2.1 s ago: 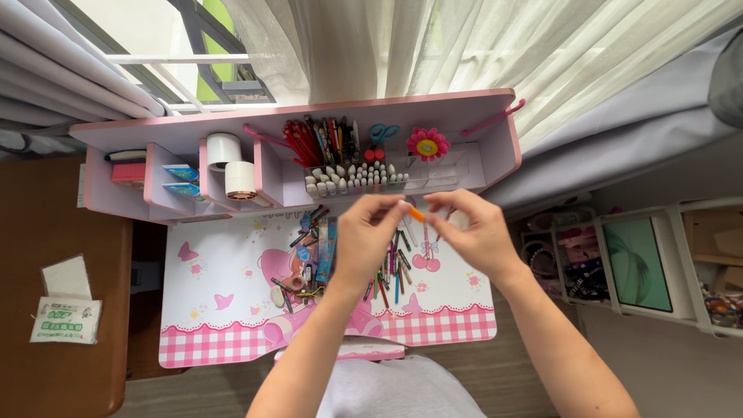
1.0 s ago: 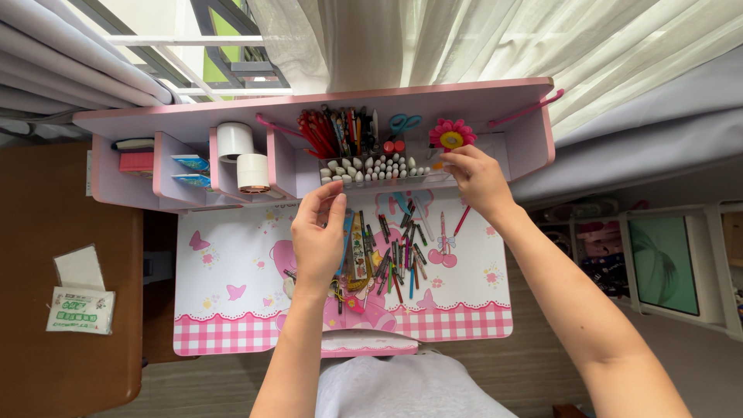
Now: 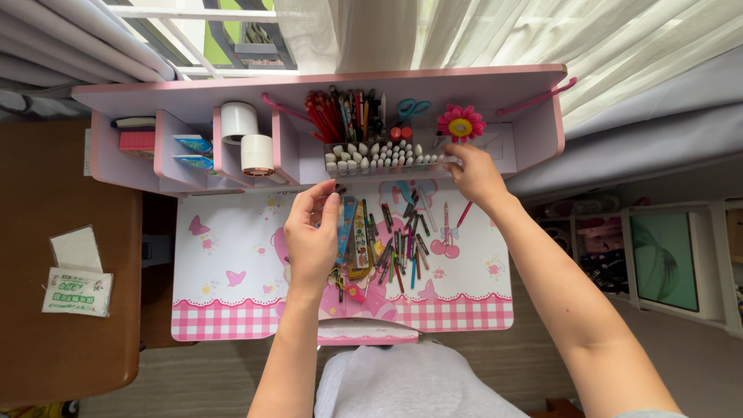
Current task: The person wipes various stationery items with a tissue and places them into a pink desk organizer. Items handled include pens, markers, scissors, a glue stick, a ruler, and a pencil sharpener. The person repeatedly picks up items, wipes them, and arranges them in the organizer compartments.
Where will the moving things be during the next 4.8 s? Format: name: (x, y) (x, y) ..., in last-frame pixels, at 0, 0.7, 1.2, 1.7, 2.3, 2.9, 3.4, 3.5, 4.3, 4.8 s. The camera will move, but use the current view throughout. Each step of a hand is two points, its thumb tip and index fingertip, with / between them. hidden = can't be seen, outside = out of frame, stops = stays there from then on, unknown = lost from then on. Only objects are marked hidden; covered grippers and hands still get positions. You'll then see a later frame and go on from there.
crumpled white tissue: hidden (426, 242) (362, 286) (360, 292) (357, 302) (402, 297) (376, 300) (376, 294) (458, 118) (448, 110)
pink trinket with yellow cord: (355, 293) (355, 293) (355, 293) (348, 290) (340, 290) (375, 286) (355, 266) (355, 260) (433, 122) (428, 119)
left hand: (335, 196)/(333, 182) (291, 228)/(292, 216) (283, 252)/(286, 241) (285, 268)/(289, 257) (323, 302)/(331, 280) (317, 294)/(319, 287) (338, 282)/(341, 268) (336, 273)/(330, 251) (311, 234)/(314, 217) (293, 240)/(295, 225)
right hand: (446, 163)/(445, 144) (408, 238)/(411, 226) (349, 293)/(353, 277) (343, 298)/(346, 287) (333, 286)/(328, 284) (369, 300)/(366, 286) (338, 305)/(338, 274) (341, 295)/(338, 270) (437, 110)/(432, 106) (431, 104)/(427, 98)

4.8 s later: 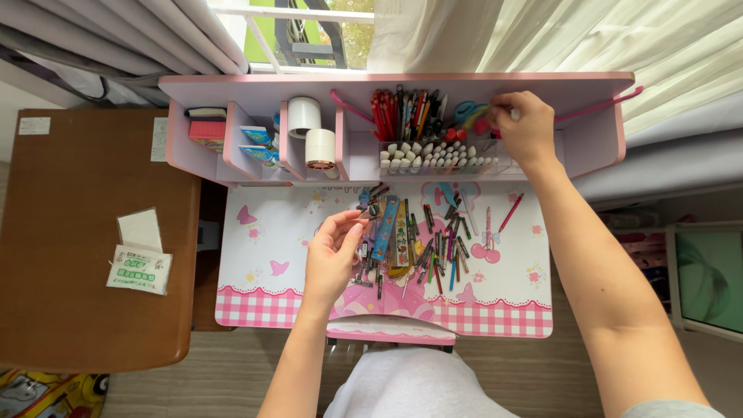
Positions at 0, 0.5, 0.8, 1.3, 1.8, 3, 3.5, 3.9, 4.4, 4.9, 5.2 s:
crumpled white tissue: (514, 114) (525, 157) (517, 182) (429, 243) (443, 258) (425, 278) (435, 253) (505, 150) (493, 140) (478, 184) (445, 227)
pink trinket with yellow cord: (484, 123) (462, 135) stops
small white tape roll: hidden (348, 261) (348, 261) (348, 261) (350, 257) (402, 249) (410, 232) (487, 136) (482, 128) stops
left hand: (357, 228)/(358, 214) (344, 232)/(346, 221) (339, 239)/(341, 228) (332, 247)/(331, 240) (357, 273)/(339, 247) (402, 255)/(397, 238) (414, 242)/(405, 228) (399, 232)/(392, 217) (381, 229)/(375, 216) (346, 219)/(341, 209) (350, 223)/(344, 216)
right hand: (497, 107)/(493, 101) (503, 139)/(501, 137) (495, 164)/(494, 162) (428, 252)/(419, 232) (444, 264)/(441, 248) (419, 264)/(412, 255) (418, 249)/(423, 230) (492, 149)/(498, 131) (491, 141)/(488, 121) (463, 178)/(466, 168) (430, 223)/(432, 212)

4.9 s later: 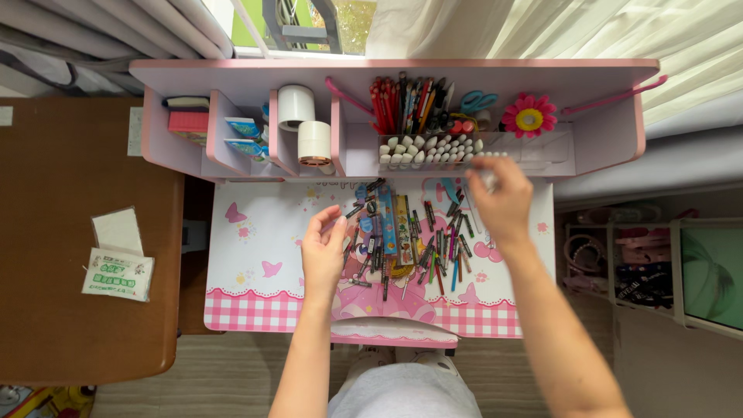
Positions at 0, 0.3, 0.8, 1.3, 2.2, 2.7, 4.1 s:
crumpled white tissue: (488, 180) (450, 226) (435, 247) (430, 256) (511, 228) (616, 124) (410, 237)
white oblong eraser: hidden hidden (345, 244) (386, 223) (478, 216) (590, 111) hidden
left hand: (342, 220)/(337, 208) (346, 222)/(340, 213) (351, 248)/(338, 244) (390, 229)/(384, 226) (474, 222)/(471, 203) (457, 208)/(452, 190) (360, 229)/(356, 214)
right hand: (471, 173)/(475, 163) (433, 221)/(435, 209) (430, 257)/(425, 233) (424, 242)/(420, 239) (493, 221)/(490, 211) (598, 113)/(605, 106) (397, 238)/(398, 226)

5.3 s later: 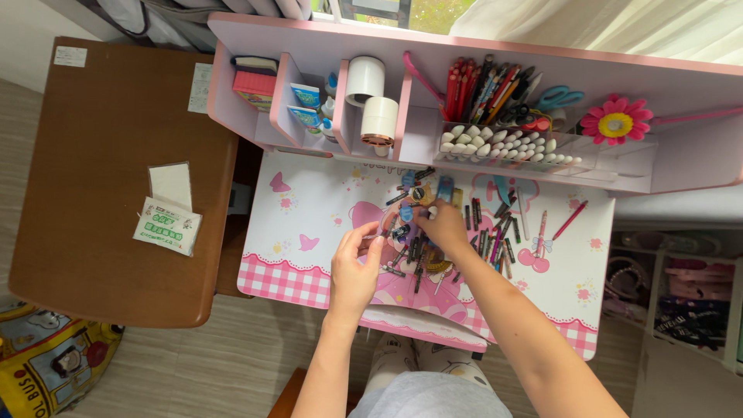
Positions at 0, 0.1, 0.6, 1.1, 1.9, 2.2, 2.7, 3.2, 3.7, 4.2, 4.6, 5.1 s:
crumpled white tissue: (431, 212) (435, 214) (504, 231) (703, 176) (713, 121) (646, 166) (459, 232) (405, 235) (409, 229) (428, 231) (444, 233) (463, 235)
small purple eraser: (418, 216) (421, 216) (485, 228) (667, 165) (691, 122) hidden hidden hidden hidden hidden hidden hidden
round black pencil sharpener: (418, 193) (418, 193) (418, 193) (418, 193) (418, 193) (418, 193) (418, 193) (418, 193) (418, 193) (420, 192) (429, 197) (456, 223)
pink crayon with dark wrapper: hidden hidden hidden (477, 227) (477, 227) (477, 227) (477, 227) (477, 227) (353, 143) hidden hidden hidden
dark crayon: hidden hidden hidden (464, 242) (464, 242) (464, 242) (351, 201) (312, 187) hidden hidden hidden hidden
blue patterned ruler: (443, 193) (443, 193) (443, 193) (443, 193) (443, 193) (443, 193) (443, 193) (443, 193) (443, 193) (443, 193) (443, 193) (455, 206)
left hand: (379, 239)/(377, 224) (380, 239)/(379, 224) (426, 234)/(423, 216) (474, 226)/(471, 209) (468, 215)/(465, 198) (440, 210)/(437, 192) (331, 202)/(328, 191) (320, 201)/(302, 181) (333, 197)/(334, 182) (390, 214)/(386, 199) (395, 225)/(394, 201) (425, 203)/(425, 186)
right hand: (417, 217)/(429, 210) (421, 219)/(430, 210) (486, 232)/(488, 218) (668, 166)/(677, 164) (687, 116)/(692, 111) (619, 161)/(620, 152) (444, 234)/(447, 221) (405, 244)/(397, 224) (399, 231)/(404, 218) (421, 195)/(424, 181) (422, 194)/(428, 185) (453, 224)/(459, 220)

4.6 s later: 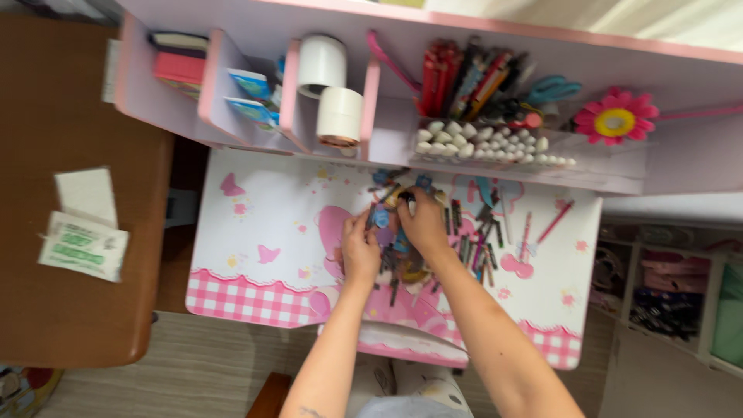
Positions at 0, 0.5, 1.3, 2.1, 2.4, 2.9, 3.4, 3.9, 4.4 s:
crumpled white tissue: (423, 243) (444, 245) (649, 196) (679, 151) (668, 156) (572, 246) (474, 274) (473, 263) (493, 232)
round black pencil sharpener: (406, 200) (437, 230) (645, 166) (690, 124) (670, 130) (651, 122) stops
pair of dark crayons: hidden hidden hidden hidden hidden hidden hidden (381, 254) (353, 237)
blue patterned ruler: (423, 186) (433, 214) (506, 216) (506, 216) (506, 216) (506, 216) (506, 216) (460, 213) (437, 214)
left hand: (369, 233)/(368, 206) (402, 209)/(402, 189) (461, 209)/(455, 184) (466, 194)/(461, 168) (459, 195)/(454, 170) (428, 212)/(422, 191) (433, 243)/(425, 218) (424, 245)/(422, 217) (420, 235)/(410, 213)
right hand: (399, 198)/(406, 188) (433, 234)/(440, 228) (649, 168)/(668, 158) (699, 125)/(700, 108) (688, 126)/(696, 111) (569, 237)/(563, 221) (479, 274)/(484, 255) (479, 270)/(480, 257) (513, 228)/(503, 226)

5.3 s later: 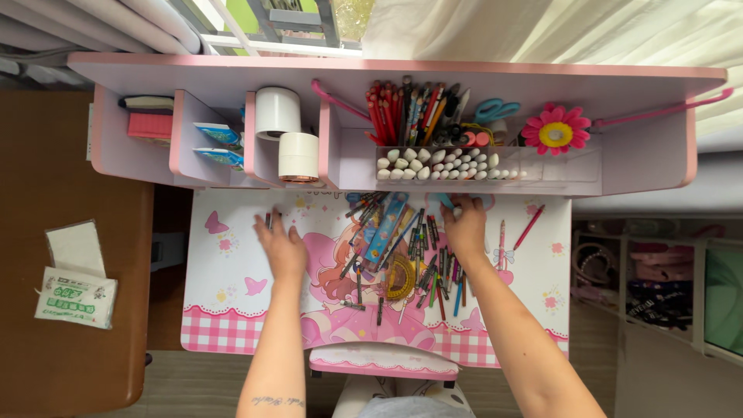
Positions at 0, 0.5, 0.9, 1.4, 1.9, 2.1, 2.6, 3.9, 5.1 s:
crumpled white tissue: (456, 212) (454, 214) (457, 218) (469, 234) (469, 279) (488, 302) (498, 298) (469, 361) (471, 249)
light blue pen-shaped tool: (445, 201) (442, 200) (442, 203) (446, 222) (440, 279) (462, 315) outside outside (429, 258)
left hand: (292, 231)/(275, 209) (353, 240)/(343, 204) (359, 216)/(364, 198) (348, 224)/(337, 205) (417, 259)/(413, 230) (436, 278)/(435, 257) (476, 336)/(479, 318) (433, 248)/(468, 238) (362, 218)/(379, 199)
right hand: (445, 208)/(452, 201) (444, 210)/(452, 202) (445, 213)/(453, 205) (458, 233)/(462, 224) (452, 279)/(454, 268) (466, 304)/(469, 288) (516, 321)/(497, 279) (484, 354)/(461, 327) (498, 225)/(481, 213)

